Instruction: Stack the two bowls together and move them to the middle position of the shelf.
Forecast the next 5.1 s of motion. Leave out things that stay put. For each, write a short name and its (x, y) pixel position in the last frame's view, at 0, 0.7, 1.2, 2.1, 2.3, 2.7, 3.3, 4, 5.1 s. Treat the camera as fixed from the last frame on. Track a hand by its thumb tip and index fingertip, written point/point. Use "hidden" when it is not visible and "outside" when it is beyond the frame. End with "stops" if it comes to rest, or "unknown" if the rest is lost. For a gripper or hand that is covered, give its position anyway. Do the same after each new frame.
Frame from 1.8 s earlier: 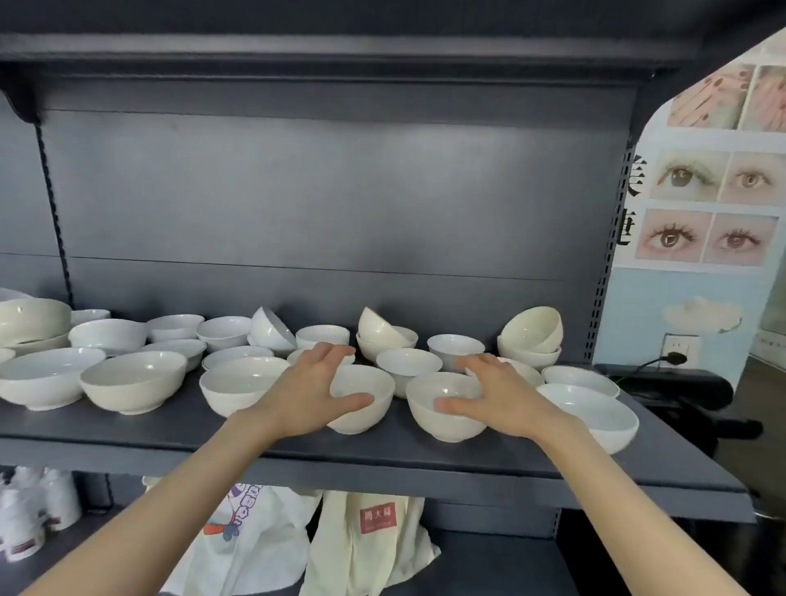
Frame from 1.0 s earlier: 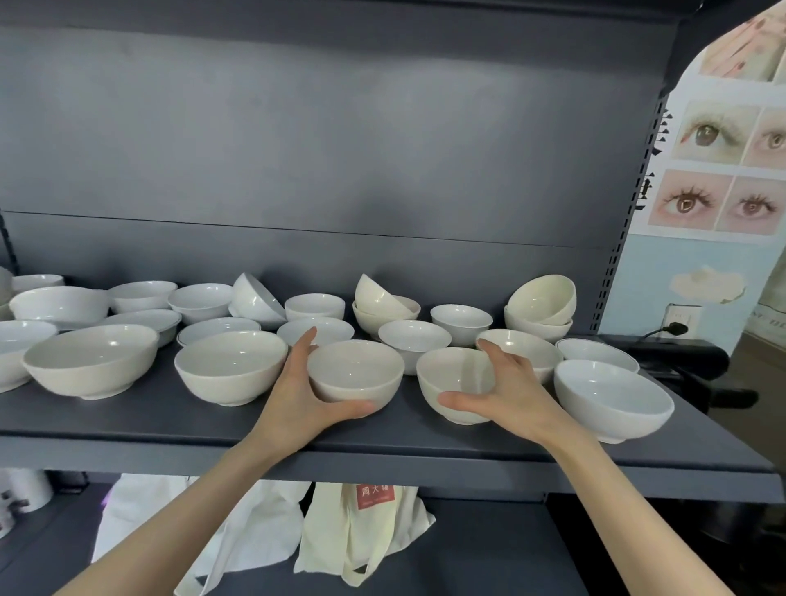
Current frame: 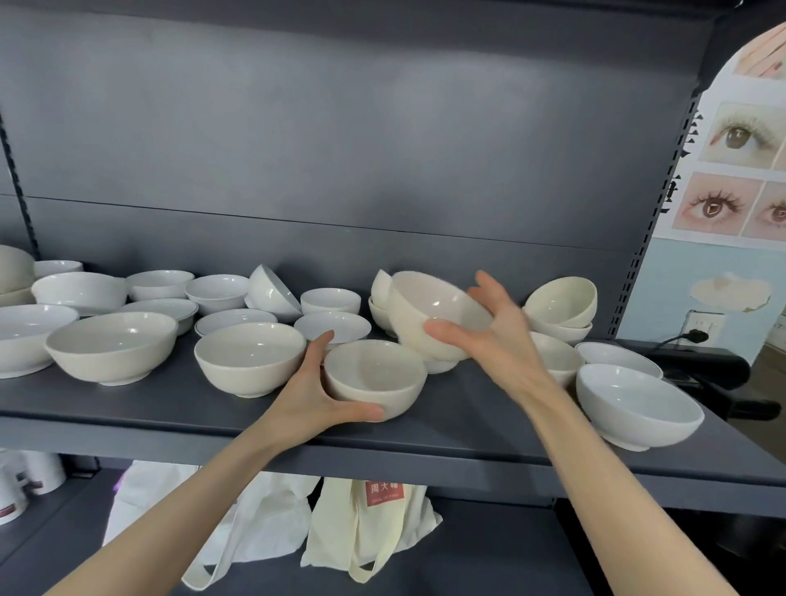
cream ceramic bowl: (436, 316) (376, 353) (382, 353) (269, 287) (244, 292) (240, 307) (243, 318) (240, 317) (389, 230)
cream ceramic bowl: (375, 379) (375, 394) (380, 396) (265, 335) (238, 337) (233, 347) (234, 357) (231, 355) (381, 257)
cream ceramic bowl: (249, 359) (249, 359) (249, 359) (249, 359) (249, 359) (249, 359) (249, 359) (233, 376) (379, 280)
left hand: (387, 417)/(337, 327) (379, 417)/(363, 354) (380, 416)/(356, 355) (281, 357)/(226, 294) (250, 353)/(206, 297) (232, 364)/(215, 310) (237, 372)/(221, 322) (227, 388)/(217, 322) (384, 285)/(359, 235)
right hand: (418, 329)/(476, 267) (361, 375)/(398, 300) (390, 378)/(409, 332) (287, 318)/(313, 269) (265, 318)/(286, 276) (256, 330)/(275, 290) (259, 343)/(270, 307) (254, 344)/(283, 303) (405, 251)/(422, 225)

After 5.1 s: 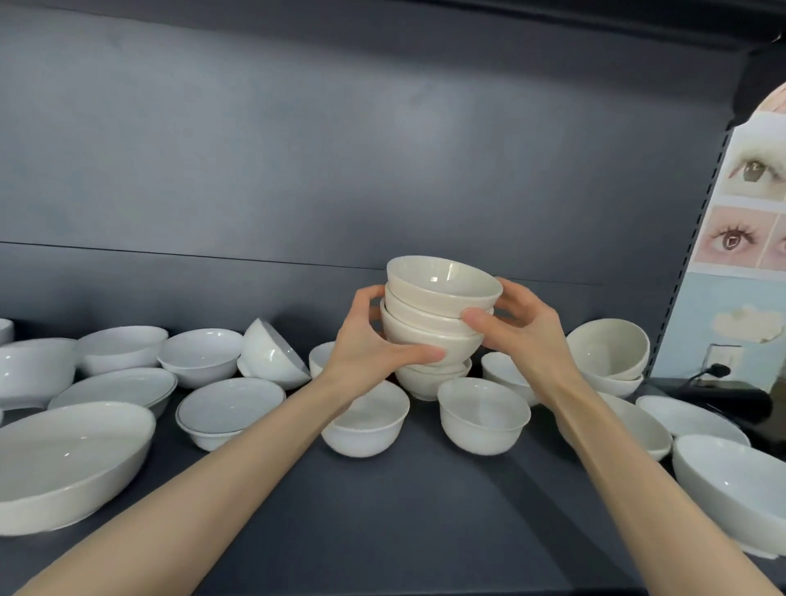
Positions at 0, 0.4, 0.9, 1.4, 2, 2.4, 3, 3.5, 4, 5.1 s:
cream ceramic bowl: (442, 285) (456, 269) (448, 286) (438, 303) (438, 311) stops
cream ceramic bowl: (434, 320) (450, 299) (443, 314) (434, 330) (435, 340) stops
cream ceramic bowl: (429, 347) (446, 322) (440, 336) (431, 352) (433, 360) (434, 361) (435, 355) stops
left hand: (440, 355)/(396, 288) (457, 328)/(416, 272) (445, 339)/(413, 289) (437, 355)/(401, 308) (440, 363)/(403, 319) (434, 372)/(401, 317) (435, 364)/(403, 315) (418, 365)/(404, 339) (425, 371)/(404, 341) (415, 360)/(395, 347)
right hand: (465, 312)/(478, 275) (478, 290)/(488, 262) (466, 305)/(478, 279) (454, 323)/(467, 295) (454, 332)/(467, 302) (450, 358)/(464, 302) (451, 353)/(468, 302) (452, 357)/(466, 303) (451, 357)/(464, 303) (456, 354)/(466, 317)

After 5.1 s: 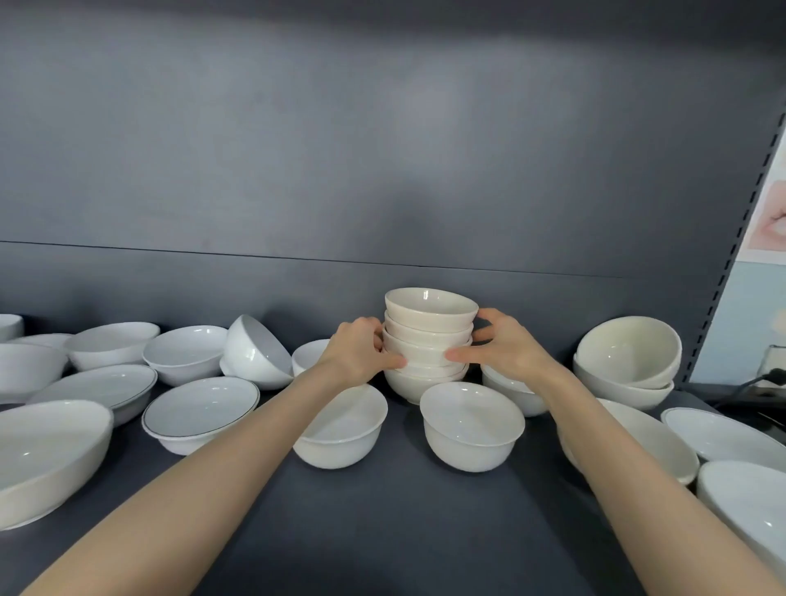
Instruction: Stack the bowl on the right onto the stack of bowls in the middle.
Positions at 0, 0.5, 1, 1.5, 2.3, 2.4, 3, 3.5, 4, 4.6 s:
cream ceramic bowl: (647, 442) (647, 442) (630, 454) (635, 425) (461, 271) (451, 269) (432, 295) (430, 299) (431, 297) (435, 294)
left hand: (402, 362)/(382, 347) (496, 407)/(485, 379) (622, 490)/(585, 419) (630, 458)/(606, 447) (443, 289)/(416, 258) (432, 287)/(410, 259) (416, 320)/(398, 287) (414, 328)/(393, 294) (413, 326)/(392, 297) (525, 362)/(515, 329)
right hand: (446, 357)/(463, 315) (598, 398)/(605, 368) (669, 440)/(665, 415) (657, 406)/(642, 378) (491, 291)/(495, 263) (478, 287)/(485, 258) (455, 308)/(460, 289) (453, 310)/(459, 292) (454, 310)/(469, 289) (621, 348)/(622, 328)

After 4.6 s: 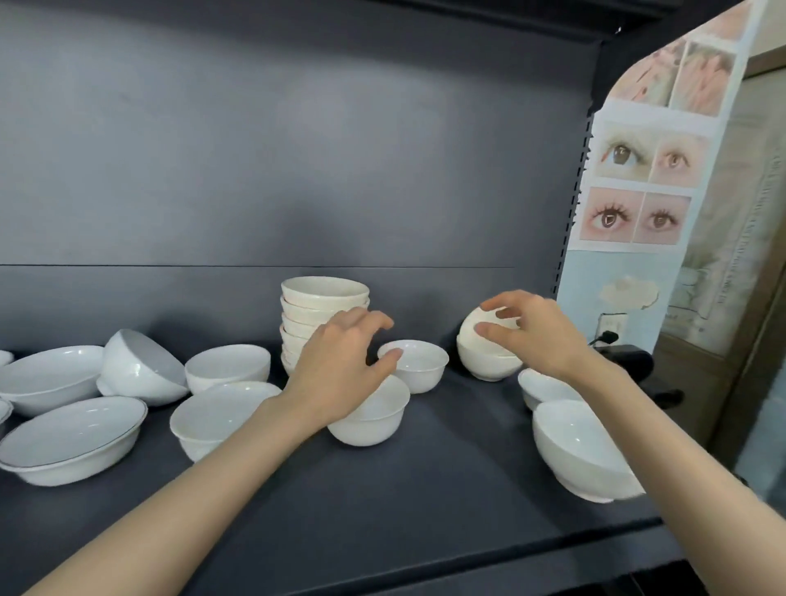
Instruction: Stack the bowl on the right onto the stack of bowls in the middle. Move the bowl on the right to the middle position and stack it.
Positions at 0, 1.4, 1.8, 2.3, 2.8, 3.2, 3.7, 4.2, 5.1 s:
white ceramic bowl: hidden (488, 432) (350, 452) (119, 473) (92, 442) (105, 445) (127, 478) (118, 496) (132, 519)
white ceramic bowl: (141, 366) (141, 366) (141, 366) (141, 366) (141, 366) (141, 366) (141, 366) (149, 368) (45, 457)
left hand: (400, 341)/(393, 315) (532, 499)/(474, 426) (357, 544)/(305, 459) (23, 590)/outside outside outside (100, 366)/(117, 311) (117, 376)/(117, 347) outside
right hand: (475, 322)/(478, 306) (551, 445)/(535, 393) (394, 489)/(393, 424) (102, 511)/(119, 431) (52, 482)/(93, 432) (66, 493)/(115, 452) (20, 554)/(108, 487) (10, 579)/(89, 505) (44, 564)/(144, 432)

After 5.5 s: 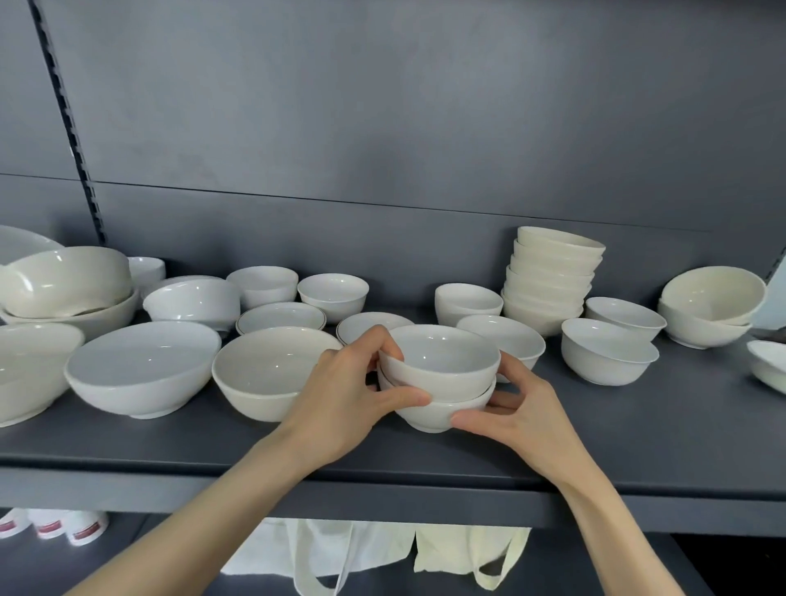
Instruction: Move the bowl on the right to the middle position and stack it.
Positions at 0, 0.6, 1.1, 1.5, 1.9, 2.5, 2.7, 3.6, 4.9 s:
white ceramic bowl: (436, 407) (437, 407) (439, 408) (442, 411) (388, 374) (109, 329) (89, 339) (109, 365) (115, 365)
white ceramic bowl: (438, 360) (439, 359) (439, 358) (441, 352) (388, 309) (141, 266) (132, 283) (155, 318) (159, 319)
white ceramic bowl: (142, 367) (142, 367) (142, 367) (142, 367) (142, 367) (142, 367) (142, 367) (142, 367) (130, 392)
left hand: (436, 395)/(396, 366) (429, 404)/(398, 335) (427, 406)/(412, 349) (434, 413)/(413, 349) (375, 379)/(347, 296) (70, 329)/(39, 248) (57, 336)/(32, 268) (88, 362)/(73, 300) (118, 414)/(113, 356)
right hand: (452, 427)/(464, 349) (449, 422)/(465, 351) (453, 423)/(465, 360) (459, 424)/(472, 362) (409, 385)/(421, 314) (145, 334)/(179, 273) (121, 344)/(150, 290) (138, 381)/(150, 323) (81, 369)/(177, 292)

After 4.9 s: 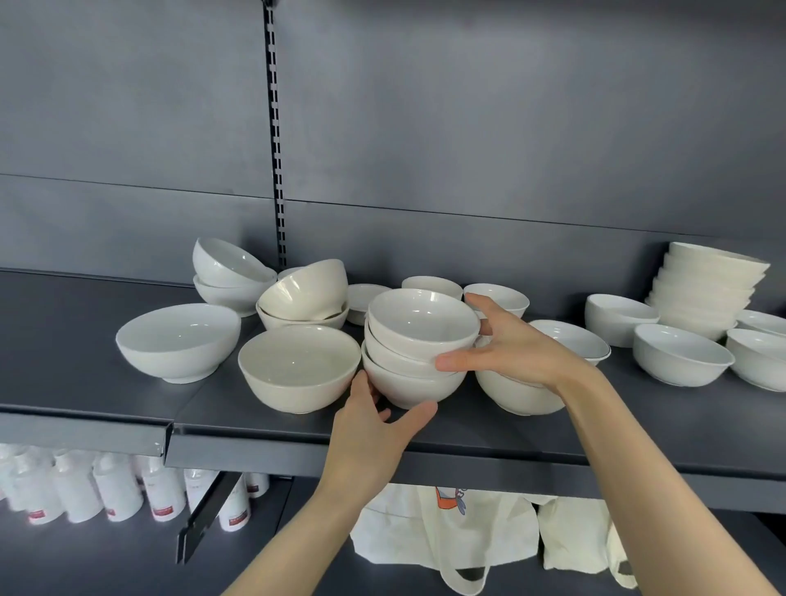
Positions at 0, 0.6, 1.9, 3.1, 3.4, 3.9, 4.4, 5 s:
white ceramic bowl: (415, 361) (419, 368) (445, 324) (181, 198) (211, 203) (216, 213) (212, 228) (213, 244)
white ceramic bowl: (422, 323) (426, 329) (453, 278) (185, 165) (217, 174) (221, 186) (218, 202) (219, 220)
white ceramic bowl: (411, 386) (415, 392) (438, 356) (192, 227) (219, 230) (223, 238) (219, 252) (222, 267)
left hand: (434, 402)/(389, 354) (439, 413)/(388, 359) (462, 371)/(412, 323) (182, 234)/(169, 205) (205, 228)/(198, 198) (211, 237)/(204, 210) (208, 253)/(202, 227) (205, 268)/(216, 244)
right hand: (428, 364)/(443, 300) (448, 367)/(451, 328) (470, 327)/(475, 262) (172, 191)/(183, 173) (204, 197)/(214, 181) (198, 204)/(227, 193) (189, 221)/(224, 208) (182, 236)/(221, 230)

